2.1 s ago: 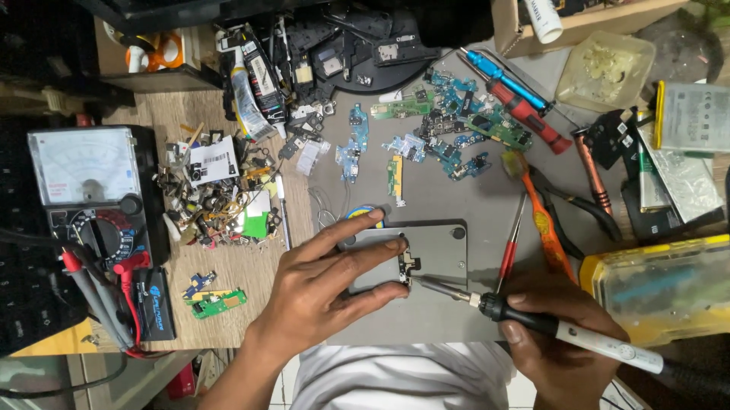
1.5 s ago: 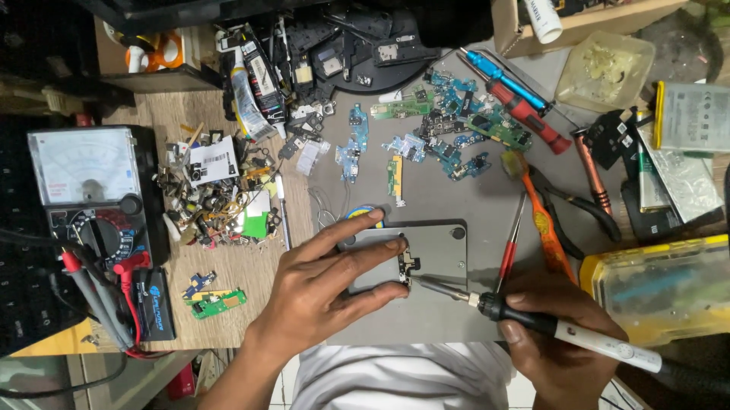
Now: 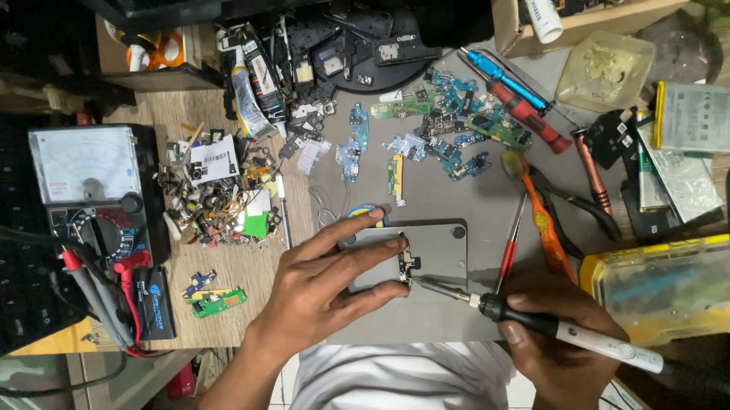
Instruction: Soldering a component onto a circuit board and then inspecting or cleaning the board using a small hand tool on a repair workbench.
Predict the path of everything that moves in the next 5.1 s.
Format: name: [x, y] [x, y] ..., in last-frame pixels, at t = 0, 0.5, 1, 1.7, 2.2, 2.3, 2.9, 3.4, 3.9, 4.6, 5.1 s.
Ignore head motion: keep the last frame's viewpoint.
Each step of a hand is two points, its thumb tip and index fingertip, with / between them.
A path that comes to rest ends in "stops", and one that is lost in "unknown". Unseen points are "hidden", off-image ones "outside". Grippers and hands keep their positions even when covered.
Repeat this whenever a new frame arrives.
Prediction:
soldering iron with white and black handle: [536, 321] [536, 320] [536, 320] [539, 319] [536, 320] [535, 319] [537, 320] [535, 321] [536, 321] [551, 323] [572, 322]
small narrow black circuit board: [406, 262] [407, 261] [406, 261] [406, 263] [407, 262] [407, 262] [406, 262] [406, 262] [406, 262] [407, 266] [387, 278]
left hand: [403, 286]/[394, 249] [404, 287]/[395, 248] [403, 285]/[394, 249] [403, 287]/[394, 250] [404, 286]/[392, 250] [403, 286]/[394, 250] [404, 286]/[395, 249] [404, 288]/[395, 248] [405, 286]/[396, 249] [407, 291]/[400, 250] [381, 294]/[382, 285]
right hand: [506, 319]/[517, 296] [508, 318]/[514, 298] [508, 318]/[516, 297] [511, 316]/[519, 296] [508, 318]/[515, 297] [507, 317]/[518, 298] [510, 314]/[518, 296] [507, 317]/[516, 296] [507, 321]/[517, 297] [524, 323]/[532, 301] [547, 326]/[561, 305]

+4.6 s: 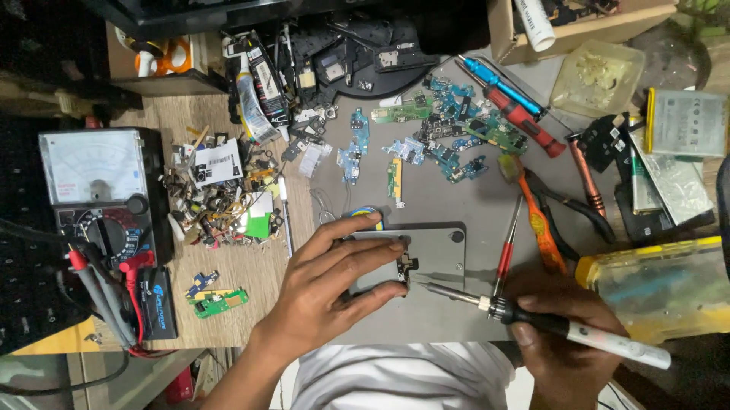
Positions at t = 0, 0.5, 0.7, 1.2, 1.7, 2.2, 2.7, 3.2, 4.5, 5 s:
soldering iron with white and black handle: [545, 322] [565, 322] [566, 325] [525, 307] [519, 303] [516, 306] [516, 306] [514, 309] [516, 310] [515, 317]
small narrow black circuit board: [405, 265] [385, 278] [383, 279] [378, 268] stops
left hand: [404, 290]/[398, 250] [379, 293]/[380, 284] [374, 287]/[366, 272] [365, 276]/[363, 273] stops
right hand: [518, 322]/[527, 301] [541, 325]/[555, 305] [553, 327]/[558, 304] [497, 302]/[503, 283] [490, 296]/[500, 278] [483, 298]/[494, 280] [488, 302]/[497, 282] [483, 303]/[493, 286] [484, 303]/[495, 286] [485, 311]/[495, 295]

